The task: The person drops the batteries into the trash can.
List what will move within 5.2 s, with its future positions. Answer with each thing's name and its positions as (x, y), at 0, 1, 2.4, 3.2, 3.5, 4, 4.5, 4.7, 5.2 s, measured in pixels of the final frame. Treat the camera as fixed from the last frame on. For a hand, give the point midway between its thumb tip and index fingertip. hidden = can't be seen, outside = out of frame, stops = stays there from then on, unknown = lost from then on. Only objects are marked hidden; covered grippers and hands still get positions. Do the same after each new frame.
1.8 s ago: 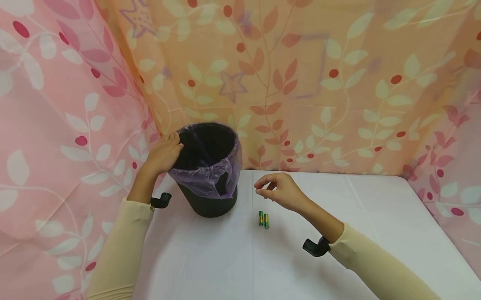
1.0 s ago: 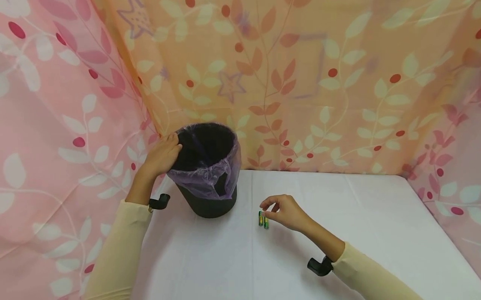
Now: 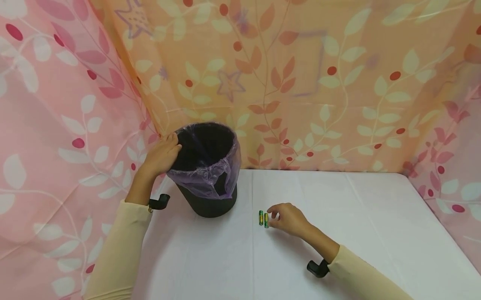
green and gold battery: (266, 220) (267, 220) (268, 234) (265, 234) (266, 234) (267, 232) (266, 225) (265, 221) (261, 211)
right hand: (267, 220) (265, 222) (272, 235) (269, 236) (268, 235) (267, 231) (266, 224) (265, 221) (260, 211)

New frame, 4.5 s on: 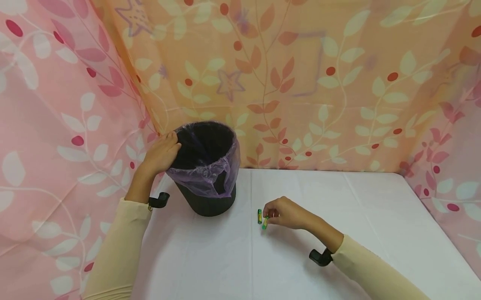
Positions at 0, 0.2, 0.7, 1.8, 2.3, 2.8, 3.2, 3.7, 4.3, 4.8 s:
green and gold battery: (265, 223) (264, 219) (261, 210) (245, 183) (236, 167) (229, 153) (225, 151) (219, 145) hidden hidden
right hand: (265, 223) (264, 219) (260, 209) (247, 183) (238, 165) (232, 150) (226, 146) (221, 140) (217, 141) (223, 150)

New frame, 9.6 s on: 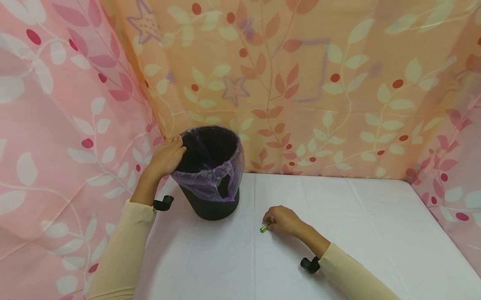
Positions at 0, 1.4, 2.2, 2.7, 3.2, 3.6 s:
green and gold battery: (266, 227) (266, 204) (253, 173) (244, 165) (230, 154) (223, 152)
right hand: (266, 227) (268, 208) (255, 174) (247, 161) (238, 152) (230, 149)

